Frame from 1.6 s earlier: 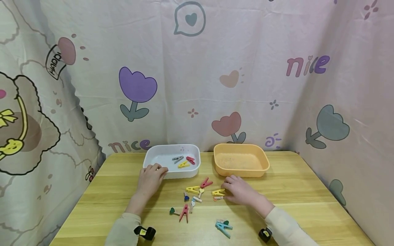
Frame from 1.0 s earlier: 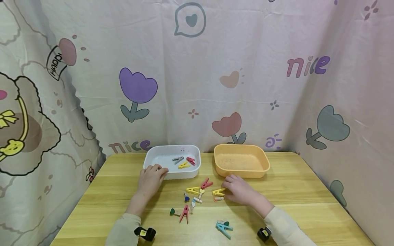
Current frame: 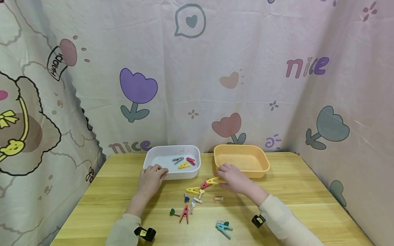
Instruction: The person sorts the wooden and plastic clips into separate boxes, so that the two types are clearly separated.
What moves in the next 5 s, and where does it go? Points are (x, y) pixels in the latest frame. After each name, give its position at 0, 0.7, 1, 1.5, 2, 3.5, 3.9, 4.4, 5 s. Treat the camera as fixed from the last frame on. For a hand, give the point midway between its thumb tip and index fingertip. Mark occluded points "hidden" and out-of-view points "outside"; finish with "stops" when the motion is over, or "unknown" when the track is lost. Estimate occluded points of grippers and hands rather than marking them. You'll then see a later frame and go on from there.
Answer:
yellow plastic clip: (213, 181) (202, 168) (195, 164) (186, 158) (178, 154) (168, 150) (168, 159) stops
right hand: (214, 183) (202, 170) (196, 166) (186, 160) (178, 156) (165, 153) (163, 153) (165, 154) (170, 154)

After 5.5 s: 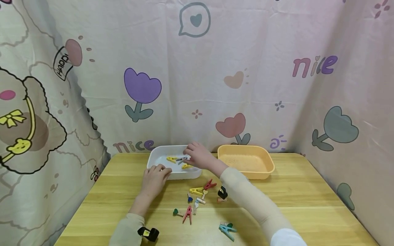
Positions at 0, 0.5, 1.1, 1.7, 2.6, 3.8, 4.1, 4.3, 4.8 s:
yellow plastic clip: (196, 191) (196, 191) (196, 191) (196, 190) (197, 190) (196, 172) (193, 167) (192, 164) (187, 159)
right hand: (179, 159) (186, 169) (191, 184) (194, 194) (195, 193) (195, 174) (191, 169) (189, 166) (185, 162)

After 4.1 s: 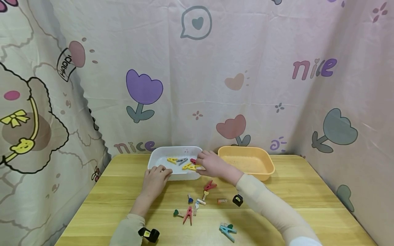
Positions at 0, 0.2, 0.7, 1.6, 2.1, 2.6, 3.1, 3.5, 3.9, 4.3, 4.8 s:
yellow plastic clip: (194, 167) (192, 165) (188, 160) (180, 158) (180, 159) (178, 168) stops
right hand: (192, 169) (190, 167) (185, 163) (176, 161) (174, 162) (174, 161) (179, 162) (186, 164) (194, 168) (200, 173) (203, 183)

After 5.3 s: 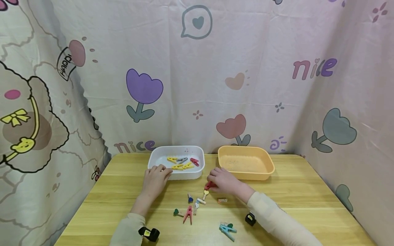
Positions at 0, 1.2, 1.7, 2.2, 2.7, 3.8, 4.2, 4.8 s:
red plastic clip: (210, 185) (209, 182) (208, 175) (202, 166) (192, 161) (173, 153) (170, 152) (167, 152)
right hand: (205, 188) (204, 186) (203, 178) (197, 169) (187, 163) (167, 156) (163, 155) (161, 155)

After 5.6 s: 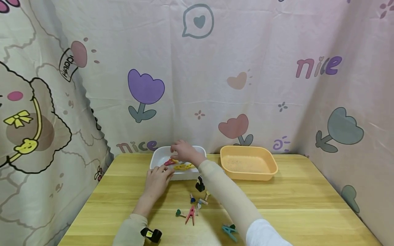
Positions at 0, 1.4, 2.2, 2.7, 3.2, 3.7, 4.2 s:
right hand: (166, 157) (192, 173) (210, 182) (229, 193) (233, 208) (232, 225) (229, 240)

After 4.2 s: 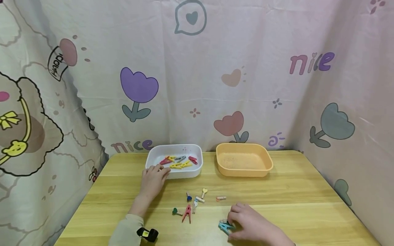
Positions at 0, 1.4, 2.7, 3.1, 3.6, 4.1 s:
light blue plastic clip: (225, 228) (229, 218) (215, 193) (210, 183) (205, 172) (198, 162)
right hand: (226, 236) (230, 223) (215, 197) (210, 186) (204, 174) (198, 163)

